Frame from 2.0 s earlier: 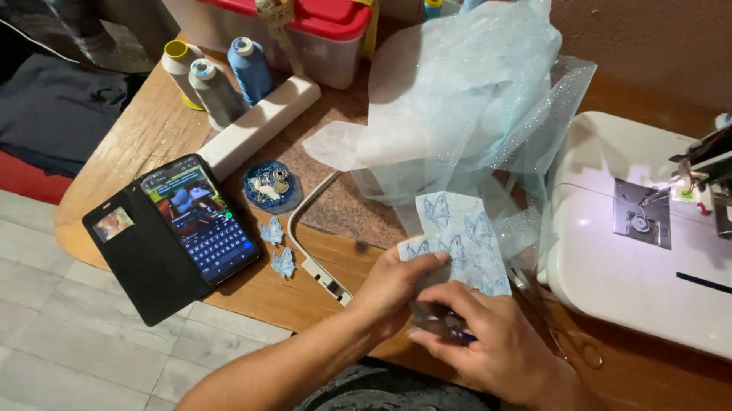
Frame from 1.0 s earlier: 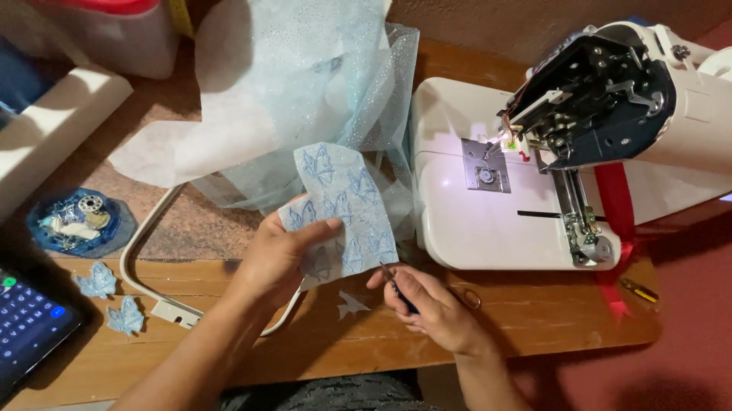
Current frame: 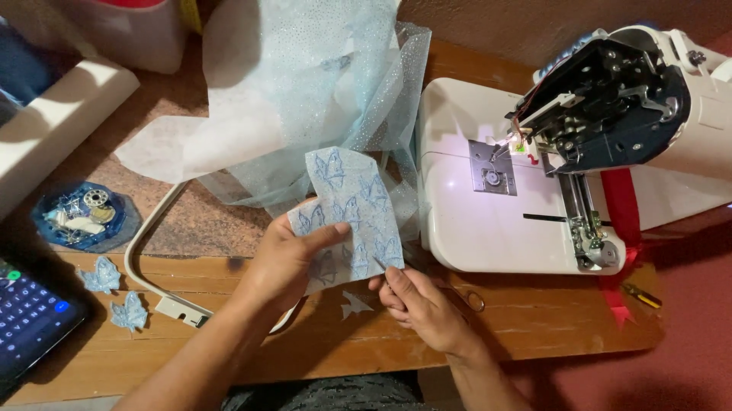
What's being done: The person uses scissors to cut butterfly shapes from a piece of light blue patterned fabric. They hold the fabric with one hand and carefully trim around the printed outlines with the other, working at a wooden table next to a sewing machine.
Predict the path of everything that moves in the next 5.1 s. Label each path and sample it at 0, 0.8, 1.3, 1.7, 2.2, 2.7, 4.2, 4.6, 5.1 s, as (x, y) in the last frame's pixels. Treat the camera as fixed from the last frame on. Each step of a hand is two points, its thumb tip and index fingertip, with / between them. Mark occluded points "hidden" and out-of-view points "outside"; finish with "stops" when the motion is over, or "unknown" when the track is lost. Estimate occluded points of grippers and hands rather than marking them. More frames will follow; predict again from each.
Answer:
light blue butterfly-patterned fabric sheet: (347, 217) (348, 223) (349, 225) (340, 213) (351, 242) (348, 253) (336, 250) (335, 252) (328, 256)
small blue-handled scissors: (385, 272) (382, 263) (382, 258) (413, 265) (385, 280) (370, 293) (366, 293) stops
left hand: (347, 227)/(344, 218) (348, 234)/(345, 221) (349, 236)/(344, 226) (332, 227)/(340, 222) (341, 256)/(353, 239) (342, 261)/(357, 244) (323, 259)/(324, 261) (325, 266)/(327, 263) (325, 271)/(329, 258)
right hand: (391, 270)/(372, 293) (385, 264)/(384, 297) (384, 258)/(386, 291) (430, 276)/(407, 285) (390, 271)/(410, 302) (367, 284)/(395, 313) (373, 299)/(398, 325) (369, 297)/(368, 319) (369, 299)/(357, 316)

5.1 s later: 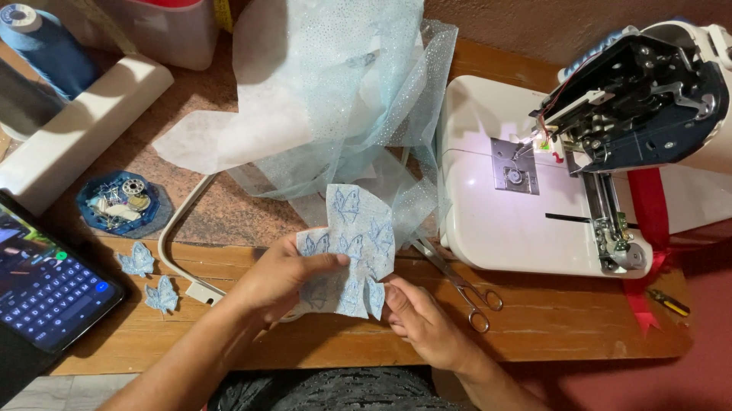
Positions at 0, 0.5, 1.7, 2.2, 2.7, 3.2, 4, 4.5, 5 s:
light blue butterfly-patterned fabric sheet: (349, 248) (354, 248) (342, 226) (340, 226) (342, 229) (330, 221) (308, 193) (356, 190) (344, 190)
small blue-handled scissors: (382, 283) (384, 286) (391, 285) (390, 284) (389, 281) (433, 267) (427, 266) (503, 287) (427, 310)
light blue butterfly cutout: hidden hidden hidden hidden hidden hidden (395, 268) (463, 273) (390, 274)
sparkly light blue tulle with white backing: (334, 91) (334, 91) (334, 91) (334, 91) (334, 91) (334, 91) (334, 91) (350, 77) (341, 91)
left hand: (346, 262)/(350, 250) (347, 262)/(348, 255) (347, 240)/(344, 227) (343, 238)/(338, 222) (348, 239)/(338, 228) (329, 228)/(308, 222) (316, 204)/(300, 188) (354, 191)/(319, 179) (379, 283)/(382, 279)
right hand: (388, 291)/(376, 308) (388, 292)/(373, 307) (393, 258)/(371, 285) (390, 257)/(370, 283) (387, 254)/(369, 280) (407, 264)/(409, 253) (392, 287)/(397, 254) (463, 285)/(475, 260) (405, 294)/(409, 288)

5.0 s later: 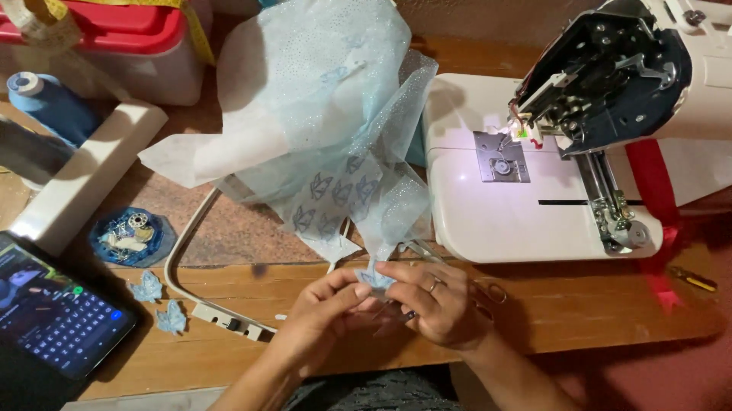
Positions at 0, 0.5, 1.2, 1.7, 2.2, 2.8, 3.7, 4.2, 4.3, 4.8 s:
small blue-handled scissors: (409, 312) (417, 301) (398, 295) stops
light blue butterfly cutout: (374, 280) (371, 264) (374, 263) (375, 262) (377, 264) (378, 269) (382, 271) stops
left hand: (366, 289)/(370, 285) (368, 261)/(362, 264) (370, 261)/(366, 266) (371, 260)/(369, 266) (371, 261)/(367, 266) (373, 266)/(370, 268) (377, 267)/(369, 274) (377, 267)/(372, 269) stops
right hand: (386, 298)/(392, 291) (419, 278)/(385, 294) (402, 277)/(377, 299) (402, 277)/(377, 297) (403, 275)/(380, 297) (405, 277)/(379, 299) (403, 274)/(379, 300) (404, 269)/(395, 303) (403, 269)/(391, 300) (405, 267)/(390, 296)

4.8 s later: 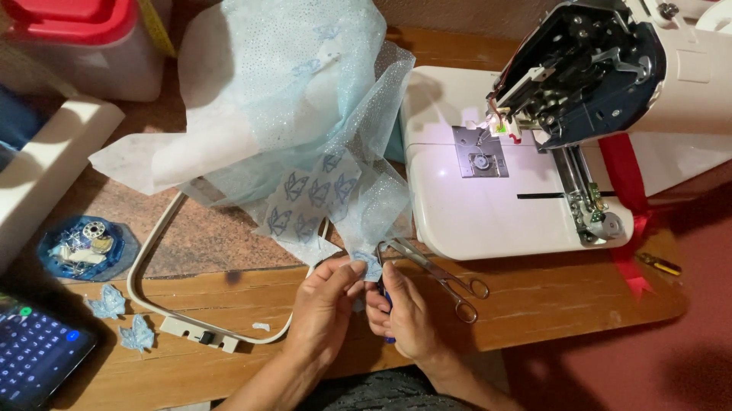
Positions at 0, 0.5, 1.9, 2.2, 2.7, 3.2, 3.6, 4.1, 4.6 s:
right hand: (387, 266)/(372, 296) (386, 276)/(365, 308) (380, 268)/(370, 297) (379, 269)/(366, 299) (379, 267)/(368, 299) (381, 267)/(366, 297) (382, 265)/(368, 290) (385, 264)/(359, 279) (384, 263)/(363, 282)

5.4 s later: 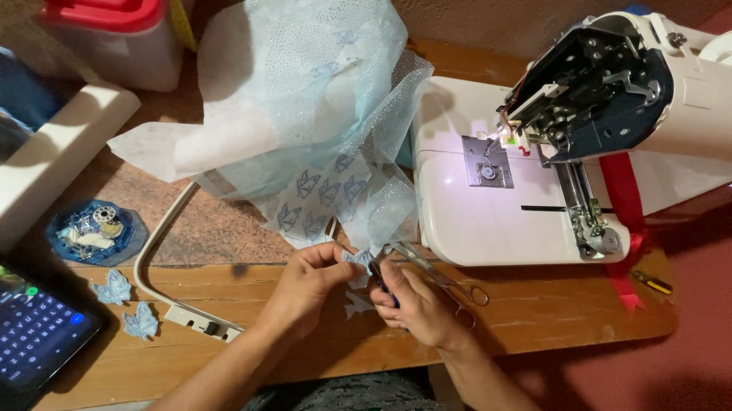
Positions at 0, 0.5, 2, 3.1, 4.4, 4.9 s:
small blue-handled scissors: (381, 280) (377, 279) (378, 281) (372, 278) (408, 270) (396, 283)
light blue butterfly cutout: (359, 265) (358, 265) (364, 266) (353, 274) (373, 247) (375, 242)
left hand: (362, 269)/(351, 272) (362, 272)/(352, 272) (367, 269)/(358, 271) (353, 275)/(344, 272) (372, 255)/(370, 258) (373, 248)/(365, 259)
right hand: (382, 264)/(384, 291) (380, 265)/(373, 289) (384, 262)/(371, 286) (379, 265)/(346, 264) (387, 262)/(384, 258) (404, 267)/(387, 297)

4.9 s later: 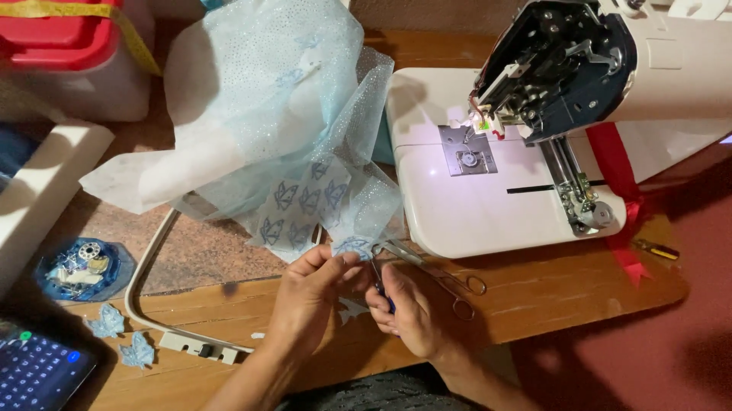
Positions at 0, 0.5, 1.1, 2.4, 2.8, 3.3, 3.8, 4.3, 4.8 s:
small blue-handled scissors: (381, 285) (378, 281) (377, 281) (375, 278) (373, 278) (381, 270) (375, 266) stops
left hand: (352, 254)/(345, 266) (354, 259)/(348, 273) (352, 261)/(342, 270) (352, 267)/(341, 271) (354, 270)/(344, 272) (343, 268)/(335, 271) (352, 270)/(343, 264) stops

